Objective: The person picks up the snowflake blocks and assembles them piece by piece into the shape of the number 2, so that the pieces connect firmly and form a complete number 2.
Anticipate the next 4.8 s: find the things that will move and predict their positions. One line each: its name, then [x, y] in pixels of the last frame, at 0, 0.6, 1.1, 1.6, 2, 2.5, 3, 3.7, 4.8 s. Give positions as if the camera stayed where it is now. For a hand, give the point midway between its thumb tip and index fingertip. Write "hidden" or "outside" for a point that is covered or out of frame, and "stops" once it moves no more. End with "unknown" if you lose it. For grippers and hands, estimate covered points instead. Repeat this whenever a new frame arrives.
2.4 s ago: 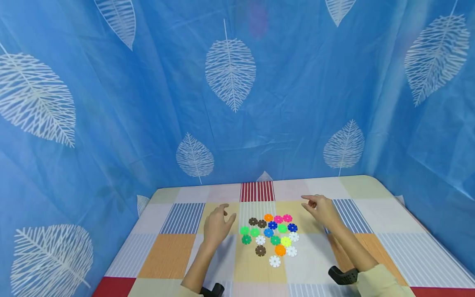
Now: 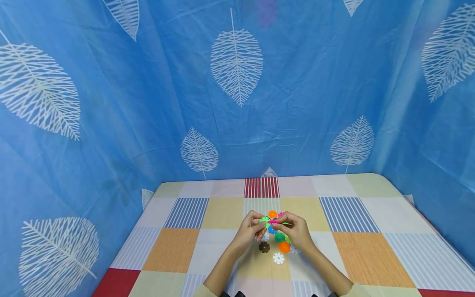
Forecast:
light green snowflake block: [265, 220] [266, 221] [258, 218] [260, 220] [261, 219] [261, 218] [262, 221] [268, 234] [259, 236]
pink snowflake block: [274, 221] [275, 221] [266, 218] [268, 221] [270, 220] [270, 220] [270, 221] [271, 226] [263, 228]
dark blue snowflake block: hidden hidden [297, 225] [290, 217] [280, 216] [278, 217] [276, 218] [274, 219] [267, 221]
light green snowflake block: [287, 225] [287, 225] [287, 225] [287, 225] hidden hidden hidden hidden [278, 217]
right hand: [277, 226] [277, 225] [300, 221] [292, 219] [280, 216] [278, 216] [277, 218] [279, 217] [281, 219]

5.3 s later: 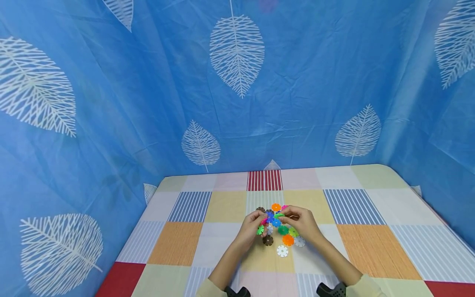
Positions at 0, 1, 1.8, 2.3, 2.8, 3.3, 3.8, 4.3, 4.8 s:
light green snowflake block: [260, 230] [256, 230] [255, 231] [255, 231] [256, 232] [251, 228] [251, 231] [254, 240] [253, 242]
pink snowflake block: [265, 223] [258, 221] [258, 224] [256, 223] [255, 222] [253, 221] [251, 224] [251, 231] [253, 233]
dark blue snowflake block: [270, 216] [262, 215] [261, 215] [262, 217] [263, 220] [256, 216] [249, 218] [250, 224] [254, 227]
light green snowflake block: [279, 215] [269, 213] [268, 215] [269, 218] [270, 220] [262, 212] [253, 210] [252, 217] [255, 220]
light blue snowflake block: [276, 223] [275, 221] [278, 214] [277, 216] [276, 219] [268, 208] [256, 203] [255, 209] [261, 214]
left hand: [270, 219] [263, 215] [265, 216] [266, 218] [266, 218] [258, 213] [254, 210] [256, 212] [260, 216]
right hand: [282, 219] [277, 221] [280, 211] [278, 215] [278, 216] [274, 214] [269, 229] [272, 212] [274, 213]

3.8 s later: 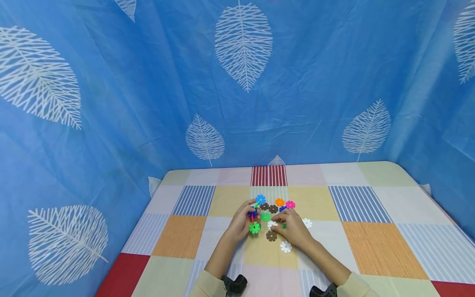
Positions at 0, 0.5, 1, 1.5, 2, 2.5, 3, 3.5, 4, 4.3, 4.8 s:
light green snowflake block: [255, 228] [257, 236] [256, 239] [256, 241] [257, 240] [259, 241] [257, 242] [258, 244] [271, 244] stops
pink snowflake block: [255, 220] [254, 228] [256, 230] [257, 233] [256, 231] [257, 233] [257, 233] [258, 235] [266, 237] [267, 239] [267, 241]
dark blue snowflake block: [253, 214] [254, 220] [258, 223] [259, 226] [256, 223] [257, 226] [257, 225] [258, 227] [261, 231] [262, 233] [261, 236]
light green snowflake block: [257, 206] [256, 213] [259, 216] [262, 219] [257, 217] [257, 218] [259, 219] [261, 222] [262, 224] [261, 225] [260, 228]
light blue snowflake block: [260, 200] [259, 206] [265, 211] [266, 214] [262, 211] [262, 212] [262, 213] [264, 215] [263, 216] [260, 216] [259, 220]
orange snowflake block: [280, 202] [280, 202] [280, 202] [280, 202] [280, 202] [280, 201] [279, 210] [277, 211] [273, 205] [269, 205] [266, 207]
left hand: [258, 206] [260, 209] [264, 213] [266, 214] [263, 209] [266, 207] [267, 210] [270, 210] [270, 209] [267, 207] [265, 210]
right hand: [273, 226] [276, 208] [279, 210] [278, 214] [283, 194] [283, 200] [279, 208] [279, 209] [289, 197] [293, 204] [288, 206]

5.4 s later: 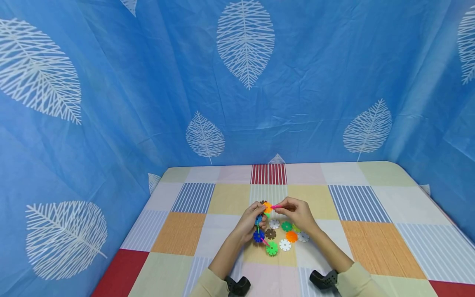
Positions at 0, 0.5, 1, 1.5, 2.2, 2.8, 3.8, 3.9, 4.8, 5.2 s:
white snowflake block: [306, 221] [306, 221] [306, 221] [302, 216] [282, 212] [282, 213] [282, 211] stops
right hand: [279, 210] [279, 209] [303, 214] [303, 215] [285, 209] stops

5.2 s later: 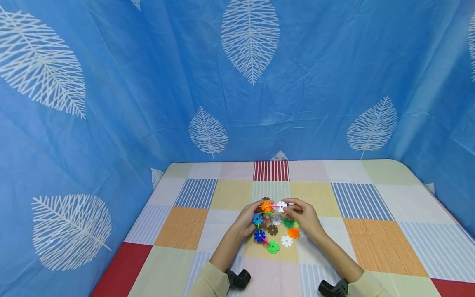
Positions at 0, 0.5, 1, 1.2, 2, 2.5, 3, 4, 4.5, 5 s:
light green snowflake block: [273, 247] [273, 247] [273, 245] [272, 242] [283, 244] [290, 251] [289, 253] [280, 241] [283, 243] [286, 245]
pink snowflake block: [266, 242] [267, 242] [266, 240] [266, 239] [275, 245] [281, 250] [281, 252] [273, 244] [275, 245] [278, 248]
dark blue snowflake block: [260, 236] [260, 236] [259, 235] [258, 234] [267, 244] [273, 249] [272, 250] [265, 245] [268, 246] [269, 248]
light green snowflake block: [259, 228] [258, 228] [258, 226] [257, 226] [261, 238] [267, 242] [266, 243] [258, 240] [260, 242] [263, 244]
light blue snowflake block: [258, 219] [258, 219] [256, 218] [254, 217] [255, 231] [261, 234] [260, 236] [251, 236] [254, 237] [256, 238]
brown snowflake block: [262, 212] [261, 212] [260, 211] [258, 210] [255, 223] [262, 226] [261, 228] [249, 228] [252, 229] [255, 229]
orange snowflake block: [267, 206] [267, 206] [265, 205] [263, 204] [257, 215] [264, 219] [263, 219] [249, 220] [253, 220] [255, 221]
pink snowflake block: [275, 206] [274, 206] [273, 204] [269, 203] [261, 209] [268, 212] [268, 214] [252, 213] [256, 213] [258, 215]
white snowflake block: [282, 206] [281, 206] [279, 204] [276, 202] [266, 204] [274, 207] [274, 210] [256, 208] [261, 209] [264, 210]
yellow snowflake block: [297, 224] [297, 224] [297, 224] [297, 224] [296, 215] [284, 208] [282, 211] [263, 205] [268, 206] [270, 208]
brown snowflake block: [266, 199] [266, 199] [266, 199] [266, 199] [266, 199] [266, 199] [266, 199] [266, 199] [279, 200] [279, 208]
right hand: [286, 206] [286, 205] [289, 204] [294, 202] [299, 215] [287, 210] [284, 213] [268, 200] [281, 198] [282, 207]

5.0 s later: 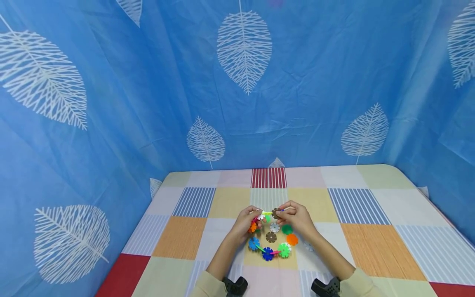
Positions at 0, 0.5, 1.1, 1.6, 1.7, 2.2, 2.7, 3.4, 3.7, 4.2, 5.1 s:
brown snowflake block: [253, 235] [254, 236] [253, 236] [251, 234] [250, 234] [250, 233] [250, 233] [249, 232] [249, 232] [248, 234] [244, 240]
orange snowflake block: [253, 227] [253, 228] [253, 227] [251, 225] [250, 225] [250, 225] [249, 225] [249, 224] [248, 223] [248, 226] [242, 232]
pink snowflake block: [256, 220] [256, 221] [257, 221] [256, 219] [255, 219] [254, 219] [254, 218] [251, 217] [251, 217] [249, 219] [245, 224]
white snowflake block: [261, 215] [261, 217] [262, 216] [260, 214] [259, 214] [259, 213] [259, 213] [256, 211] [256, 211] [255, 210] [250, 217]
yellow snowflake block: [268, 213] [268, 215] [269, 214] [267, 213] [266, 212] [266, 211] [266, 211] [263, 208] [262, 208] [264, 210] [257, 215]
brown snowflake block: [276, 213] [276, 214] [275, 213] [274, 213] [273, 212] [272, 211] [273, 211] [270, 208] [269, 208] [270, 210] [264, 215]
dark blue snowflake block: hidden hidden hidden [283, 212] [282, 212] [284, 212] [286, 211] [280, 207] [279, 208] [279, 210] [272, 214]

